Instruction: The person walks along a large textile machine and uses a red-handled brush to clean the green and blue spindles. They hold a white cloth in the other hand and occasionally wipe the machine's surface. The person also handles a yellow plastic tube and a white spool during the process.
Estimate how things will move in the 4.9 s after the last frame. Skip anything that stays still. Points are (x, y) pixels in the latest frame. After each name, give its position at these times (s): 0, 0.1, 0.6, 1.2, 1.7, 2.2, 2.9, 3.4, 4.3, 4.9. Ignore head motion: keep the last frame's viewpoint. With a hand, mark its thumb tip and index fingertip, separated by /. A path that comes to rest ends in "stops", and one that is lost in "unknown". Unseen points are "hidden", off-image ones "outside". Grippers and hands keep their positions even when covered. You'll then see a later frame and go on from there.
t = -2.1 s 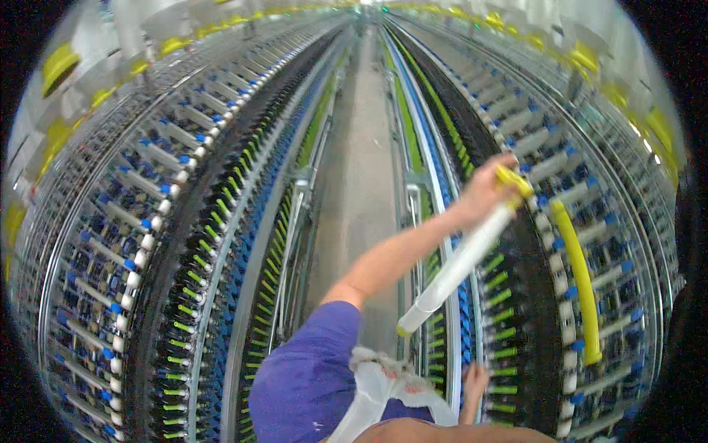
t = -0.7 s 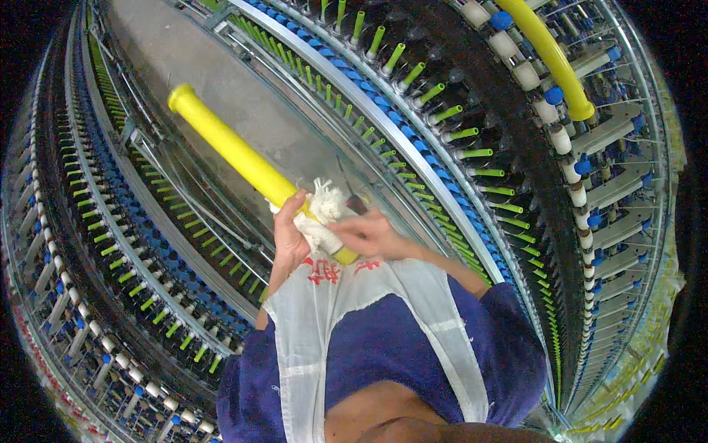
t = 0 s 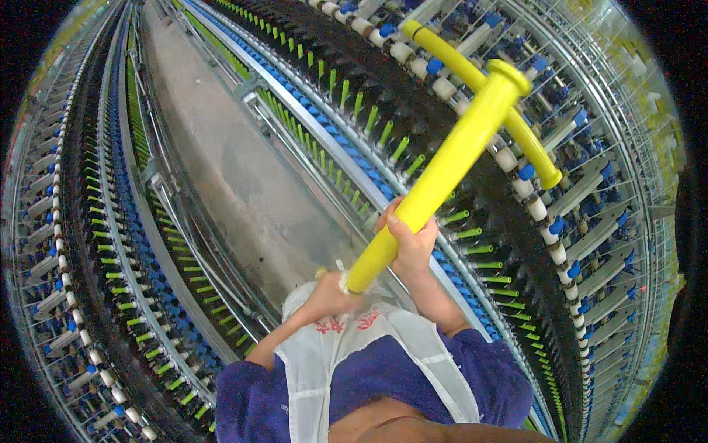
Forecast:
yellow plastic bobbin tube: (437, 179) (433, 176) (501, 78) outside (151, 34) (131, 50) (128, 37) (130, 18) (128, 8) (131, 4)
yellow plastic bobbin tube: (503, 113) (503, 113) (503, 113) (182, 8) (132, 18) (122, 16) (124, 9) outside stops
white cotton roving: (344, 281) (342, 301) (255, 275) hidden hidden hidden hidden hidden hidden hidden
left hand: (365, 298)/(362, 290) (351, 313)/(354, 306) (254, 286)/(258, 282) (189, 155)/(193, 157) (149, 44)/(156, 41) (124, 52)/(135, 46) (123, 38)/(130, 34) (127, 19)/(133, 15) (126, 8)/(131, 5) (131, 3)/(135, 1)
right hand: (392, 219)/(394, 202) (412, 210)/(401, 190) (505, 115)/(532, 84) (331, 3)/outside (147, 37)/(158, 28) (163, 28)/(164, 32) (151, 10)/(152, 11) (154, 2)/(155, 3) (149, 2)/outside (155, 4)/(158, 4)

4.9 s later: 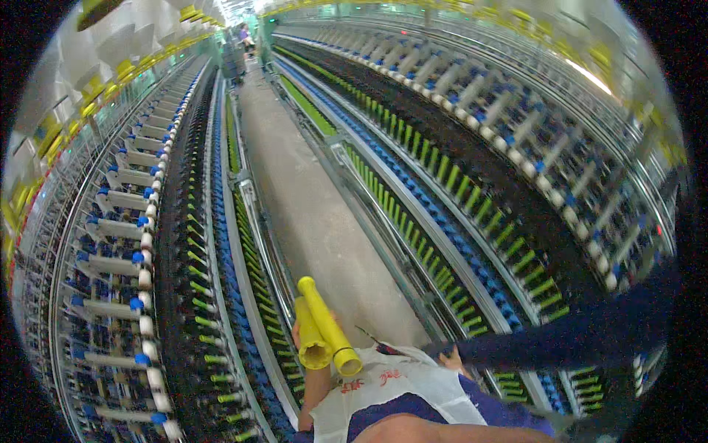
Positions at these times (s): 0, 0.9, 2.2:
yellow plastic bobbin tube: (310, 336) (248, 153) (238, 84)
yellow plastic bobbin tube: (327, 324) (256, 149) (243, 83)
red-handled cleaning brush: (383, 348) hidden (262, 48)
left hand: (297, 319)/(329, 311) (240, 151)/(251, 146) (234, 84)/(240, 83)
right hand: (437, 352)/(441, 343) (333, 144)/(334, 145) (275, 61)/(273, 62)

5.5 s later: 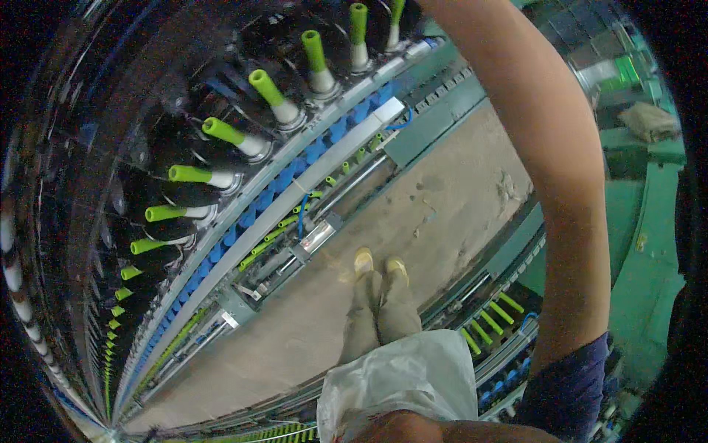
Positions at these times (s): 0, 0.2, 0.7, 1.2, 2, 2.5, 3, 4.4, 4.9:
red-handled cleaning brush: hidden outside (440, 86) (374, 335) (233, 339) (262, 383) (106, 332) (289, 390) (148, 407)
right hand: outside outside (429, 121)/(413, 95) (384, 343)/(348, 324) (242, 345)/(225, 332) (281, 396)/(254, 380) (97, 335)/(95, 327) (307, 403)/(281, 384) (156, 412)/(142, 398)

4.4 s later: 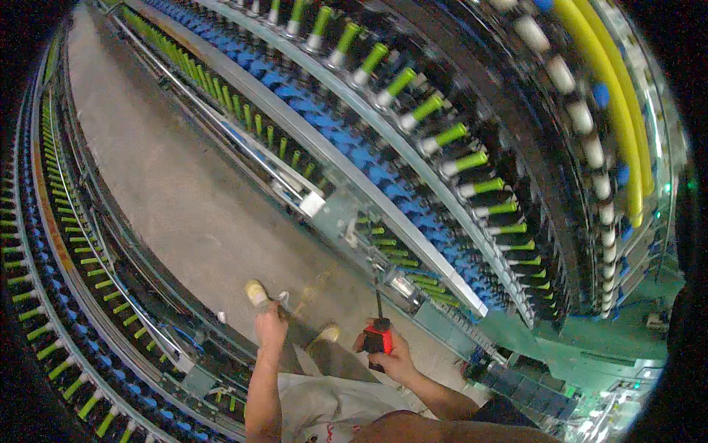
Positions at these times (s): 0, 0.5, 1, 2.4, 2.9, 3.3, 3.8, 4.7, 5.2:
red-handled cleaning brush: (378, 334) (308, 78) (376, 6) outside outside outside outside hidden hidden
left hand: (284, 315)/(278, 303) (174, 279)/(172, 271) (156, 201)/(155, 189) (78, 129)/(81, 120) (71, 96)/(74, 91) (69, 80)/(73, 74) (71, 79)/(75, 75) unknown
right hand: (371, 357)/(371, 322) (294, 92)/(308, 65) outside (108, 3)/outside outside outside unknown

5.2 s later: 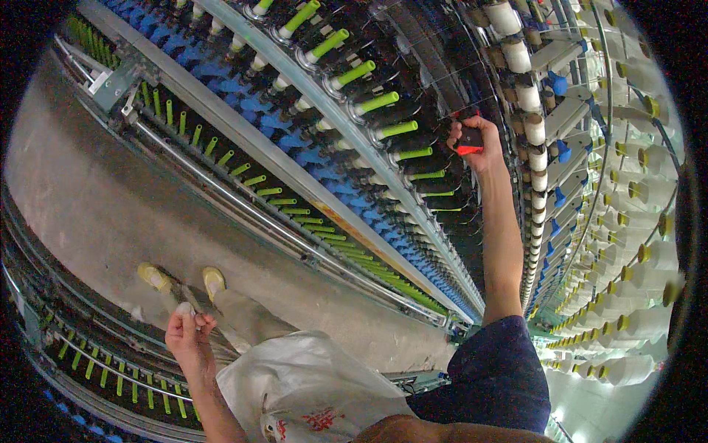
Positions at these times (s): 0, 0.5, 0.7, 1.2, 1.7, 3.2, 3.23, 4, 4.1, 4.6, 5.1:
red-handled cleaning brush: (468, 141) (408, 270) (255, 325) outside (170, 63) hidden hidden hidden hidden hidden hidden
left hand: (185, 312)/(188, 307) (184, 257)/(190, 251) (129, 222)/(139, 218) (29, 249)/(34, 244) (14, 223)/(18, 222) unknown
right hand: (466, 120)/(456, 117) (383, 268)/(386, 252) (265, 342)/(252, 318) outside (151, 70)/(199, 29) unknown

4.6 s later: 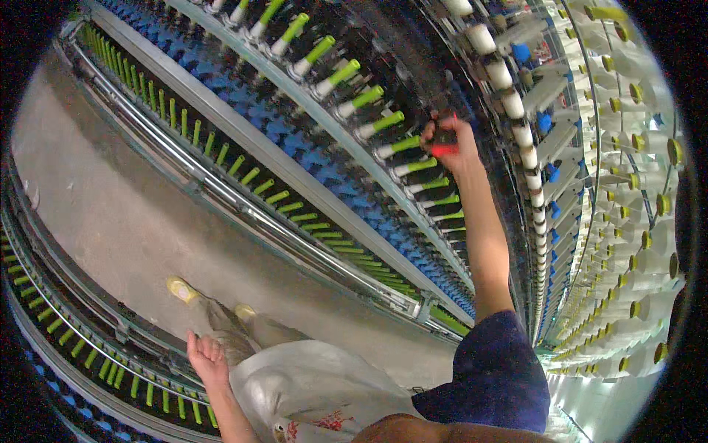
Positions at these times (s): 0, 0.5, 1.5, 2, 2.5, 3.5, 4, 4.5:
red-handled cleaning brush: (442, 141) (206, 327) outside (42, 108) hidden hidden hidden hidden
left hand: (185, 332)/(198, 347) (65, 195)/(80, 196) unknown
right hand: (441, 124)/(433, 117) (219, 346)/(206, 311) outside (35, 117)/(51, 101) unknown

